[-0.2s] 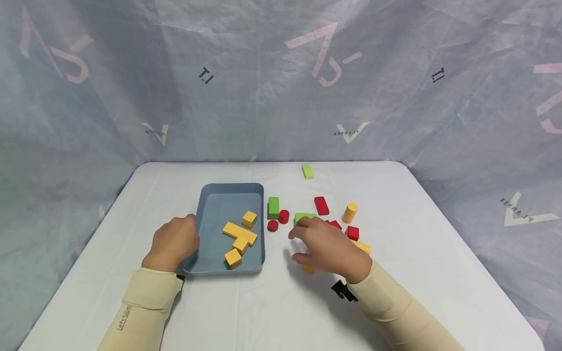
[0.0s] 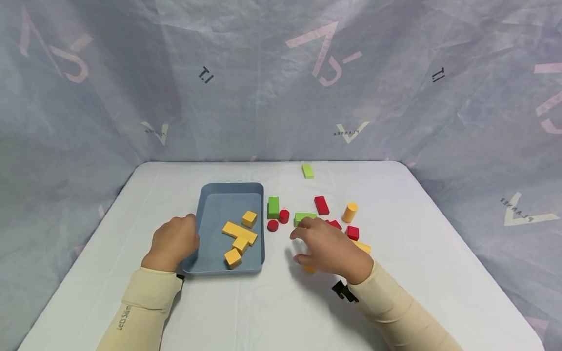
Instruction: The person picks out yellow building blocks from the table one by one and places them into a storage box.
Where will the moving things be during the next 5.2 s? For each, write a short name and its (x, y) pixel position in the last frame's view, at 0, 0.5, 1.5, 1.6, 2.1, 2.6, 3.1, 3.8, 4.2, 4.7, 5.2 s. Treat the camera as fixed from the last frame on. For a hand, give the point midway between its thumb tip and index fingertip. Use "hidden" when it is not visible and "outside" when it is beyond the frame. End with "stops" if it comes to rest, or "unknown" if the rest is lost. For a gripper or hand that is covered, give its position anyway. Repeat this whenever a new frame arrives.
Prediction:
flat yellow rectangular block: (309, 268) (309, 266) (309, 261) (309, 261) (309, 260) (309, 259) (309, 261) (308, 259) (299, 250) (291, 244) (282, 240)
right hand: (295, 251) (301, 256) (310, 265) (310, 264) (311, 265) (310, 266) (311, 266) (310, 265) (299, 254) (289, 248) (277, 244)

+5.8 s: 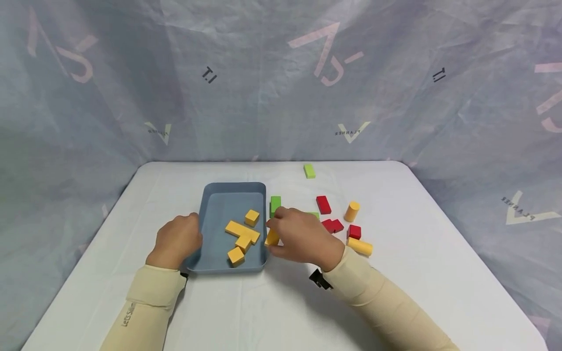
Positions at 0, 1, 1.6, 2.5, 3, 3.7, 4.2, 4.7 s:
flat yellow rectangular block: (272, 238) (254, 236) (246, 236) (235, 239) (231, 239) (224, 243) (220, 245) (218, 248)
right hand: (269, 242) (249, 237) (243, 238) (232, 242) (227, 242) (222, 247) stops

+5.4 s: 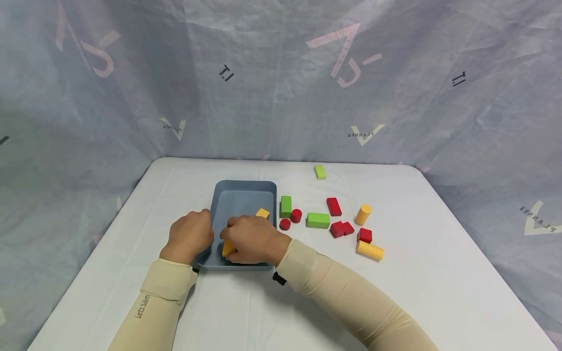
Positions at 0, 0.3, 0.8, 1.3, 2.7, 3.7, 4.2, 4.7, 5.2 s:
right hand: (229, 250) (229, 251) (230, 252) (231, 253) (231, 254) (236, 253) (239, 252) (248, 247) (256, 241)

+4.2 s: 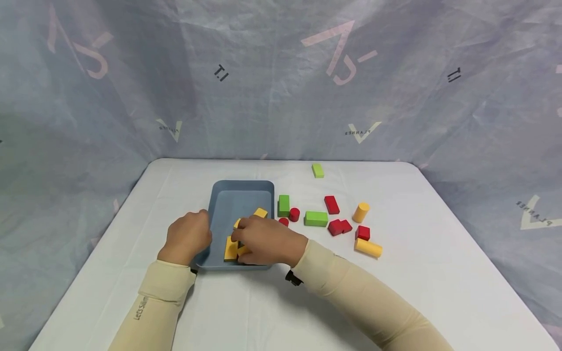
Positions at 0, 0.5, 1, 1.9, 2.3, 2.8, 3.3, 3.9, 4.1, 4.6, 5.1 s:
right hand: (237, 252) (246, 247) (254, 241) (264, 237) (271, 237) (283, 231) (298, 219) (313, 207) (319, 204) (332, 202) (339, 201)

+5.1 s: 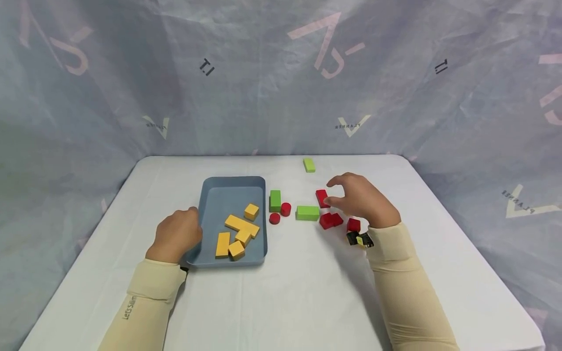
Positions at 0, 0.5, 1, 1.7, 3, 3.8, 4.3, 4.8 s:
right hand: (329, 195) (332, 198) (336, 201) (337, 205) (345, 209) (346, 211) (346, 204) (342, 198)

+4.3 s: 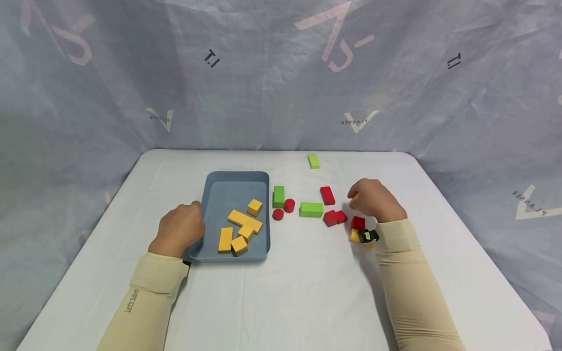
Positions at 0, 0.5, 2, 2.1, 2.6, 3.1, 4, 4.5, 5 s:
yellow cylinder block: hidden (353, 190) (326, 183) (324, 182) (310, 189) (300, 194) (282, 210) (273, 219) (267, 228)
right hand: (351, 202) (347, 196) (331, 184) (328, 184) (315, 192) (306, 198) (286, 214) (276, 221) (269, 230)

